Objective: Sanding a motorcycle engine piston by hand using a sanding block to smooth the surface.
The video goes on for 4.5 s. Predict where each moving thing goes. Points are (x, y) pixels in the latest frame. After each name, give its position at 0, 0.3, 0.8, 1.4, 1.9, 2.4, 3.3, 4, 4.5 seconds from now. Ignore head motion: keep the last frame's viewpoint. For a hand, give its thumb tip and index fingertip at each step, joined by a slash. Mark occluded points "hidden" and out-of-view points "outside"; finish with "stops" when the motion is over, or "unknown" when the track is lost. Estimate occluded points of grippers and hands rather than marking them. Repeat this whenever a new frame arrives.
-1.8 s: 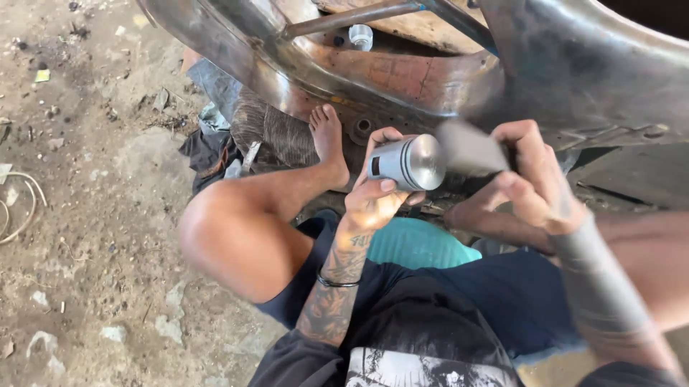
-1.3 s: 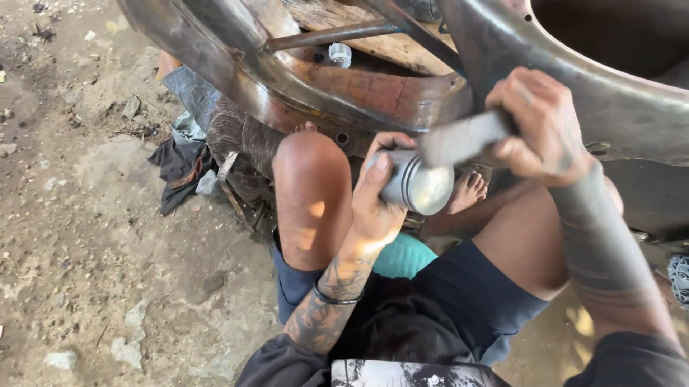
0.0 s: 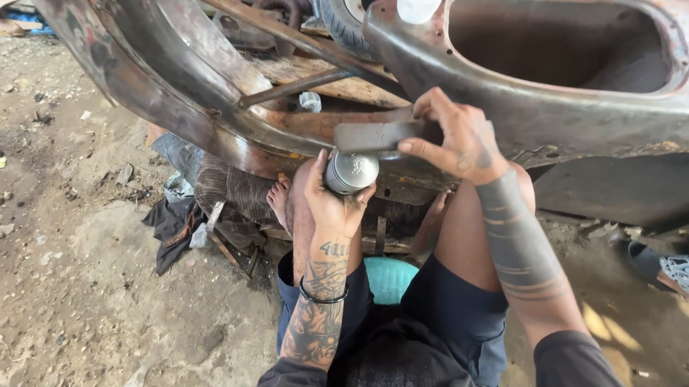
silver engine piston: (351, 172) (354, 171) (355, 174) (357, 165) (358, 177) (358, 166) (362, 178) (360, 165) (364, 177)
long flat grey sanding block: (391, 137) (391, 138) (382, 165) (384, 171) (398, 143) (385, 170) (396, 162) (391, 176) (404, 147)
left hand: (322, 152)/(343, 154) (325, 152)/(342, 155) (327, 156)/(347, 150) (328, 155)/(349, 153) (330, 157)/(346, 155) (334, 159)/(351, 151) stops
right hand: (398, 145)/(416, 111) (404, 147)/(418, 119) (396, 173)/(408, 144) (390, 181)/(412, 147) (408, 153)/(434, 130) (397, 183)/(417, 148) (407, 173)/(429, 140) (403, 185)/(424, 155) (414, 156)/(441, 133)

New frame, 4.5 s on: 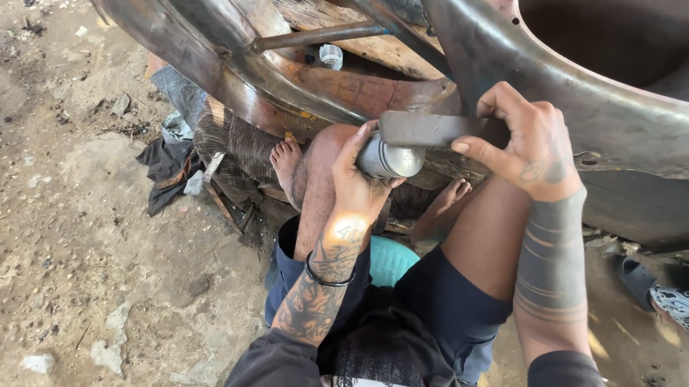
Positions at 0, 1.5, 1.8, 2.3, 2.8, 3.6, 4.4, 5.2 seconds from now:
silver engine piston: (390, 157) (388, 144) (389, 144) (401, 173) (385, 160) (381, 158) stops
long flat grey sanding block: (444, 131) (426, 167) (427, 166) (389, 104) (382, 111) (379, 113) (356, 104) (405, 130)
left hand: (364, 129)/(381, 125) (362, 127)/(387, 126) (362, 127)/(389, 130) (387, 152)/(415, 104) (363, 148)/(378, 108) (354, 144)/(373, 104) (351, 148)/(372, 119) (344, 144)/(357, 138)
right hand: (456, 144)/(489, 122) (437, 182)/(465, 145) (440, 179)/(469, 148) (429, 134)/(440, 101) (651, 152)/(638, 132) (556, 226)/(530, 218) (415, 174)/(420, 100) (449, 147)/(445, 116)

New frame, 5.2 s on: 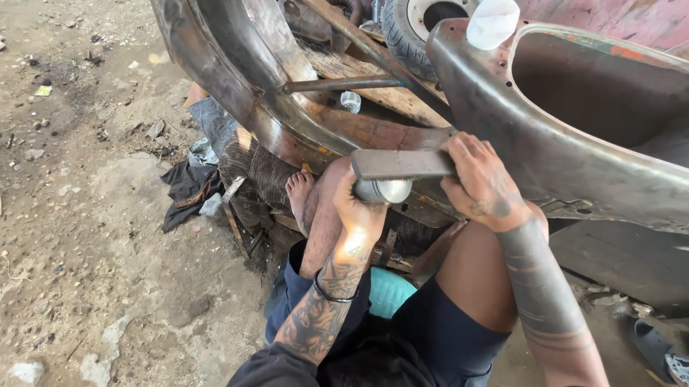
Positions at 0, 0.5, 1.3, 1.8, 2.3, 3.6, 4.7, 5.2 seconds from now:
silver engine piston: (383, 188) (382, 177) (383, 188) (380, 181) (384, 176) (381, 178) (384, 172) (380, 188)
long flat grey sanding block: (409, 164) (406, 198) (429, 170) (421, 175) (416, 193) (425, 181) (420, 186) (432, 175)
left hand: (355, 174)/(367, 170) (359, 166)/(375, 159) stops
right hand: (446, 181)/(444, 155) (425, 208)/(443, 173) (444, 183)/(468, 165) (437, 188)/(463, 168) (434, 202)/(458, 176) (439, 193)/(469, 173) (439, 193)/(466, 176) (445, 184)/(472, 172)

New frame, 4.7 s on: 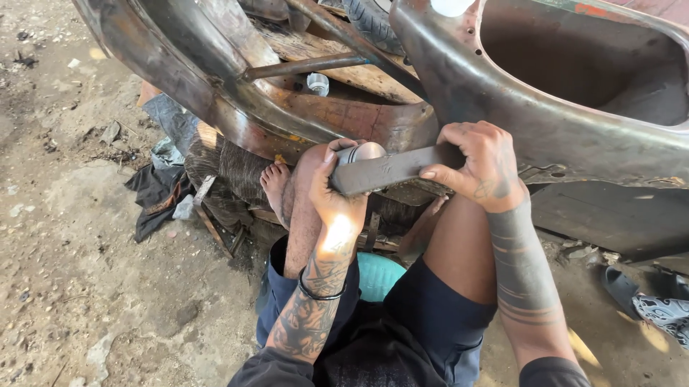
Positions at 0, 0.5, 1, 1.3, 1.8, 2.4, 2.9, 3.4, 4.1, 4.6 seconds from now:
silver engine piston: (360, 158) (357, 175) (359, 175) (358, 174) (359, 158) (358, 171) (358, 158) (360, 177) (356, 161) (359, 176)
long flat grey sanding block: (398, 169) (410, 156) (410, 153) (410, 153) (401, 168) (405, 159) (401, 168) (406, 152) (401, 167) (405, 151)
right hand: (419, 175)/(444, 153) (424, 165)/(450, 149) (426, 161)/(451, 148) (426, 161)/(451, 146) (420, 174)/(445, 155) (422, 168)/(449, 151) (419, 174)/(445, 156) (425, 158)/(450, 152) (418, 171)/(444, 159) (425, 156)/(449, 154)

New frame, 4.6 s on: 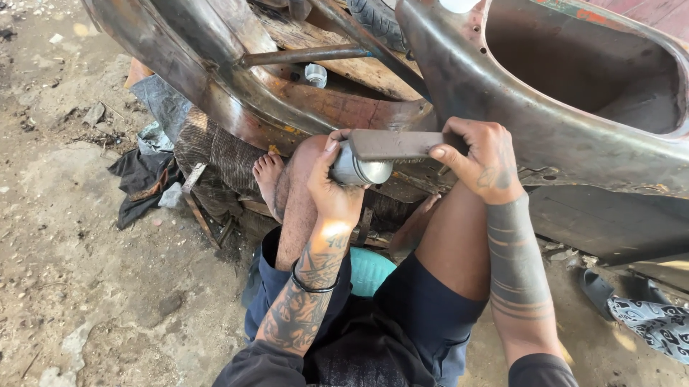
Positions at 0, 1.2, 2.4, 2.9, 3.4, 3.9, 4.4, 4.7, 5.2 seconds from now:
silver engine piston: (360, 168) (359, 164) (360, 167) (360, 148) (362, 152) (356, 166) (353, 148) (353, 147) (354, 155)
long flat grey sanding block: (407, 145) (409, 152) (409, 144) (398, 158) (397, 167) (402, 150) (385, 164) (387, 163) (391, 157)
right hand: (427, 151)/(450, 150) (425, 157)/(444, 146) (429, 150)/(449, 144) (417, 165)/(440, 147) (414, 174)/(442, 150) (423, 156)/(449, 144) (407, 171)/(431, 147) (409, 171)/(437, 147) (414, 165)/(439, 145)

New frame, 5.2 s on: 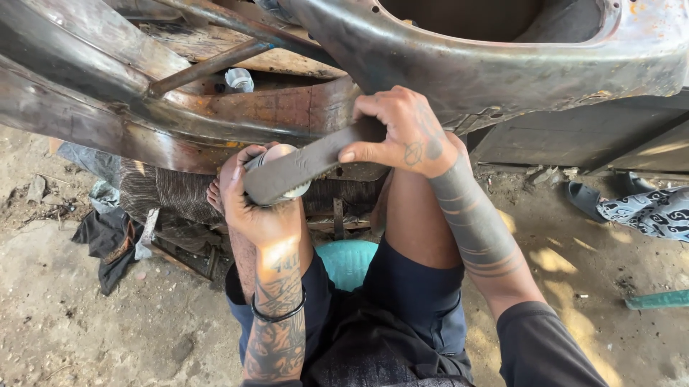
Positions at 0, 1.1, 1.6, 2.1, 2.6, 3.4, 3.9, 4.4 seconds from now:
silver engine piston: (276, 170) (281, 180) (283, 182) (282, 179) (276, 168) (279, 172) (281, 181) (280, 178)
long flat grey sanding block: (314, 159) (330, 148) (329, 146) (331, 148) (331, 156) (333, 153) (338, 143) (338, 144)
right hand: (338, 162)/(362, 129) (347, 151)/(372, 128) (347, 147)/(374, 128) (346, 151)/(370, 128) (347, 157)/(372, 135) (349, 155)/(377, 135) (355, 146)/(381, 127) (354, 146)/(380, 127)

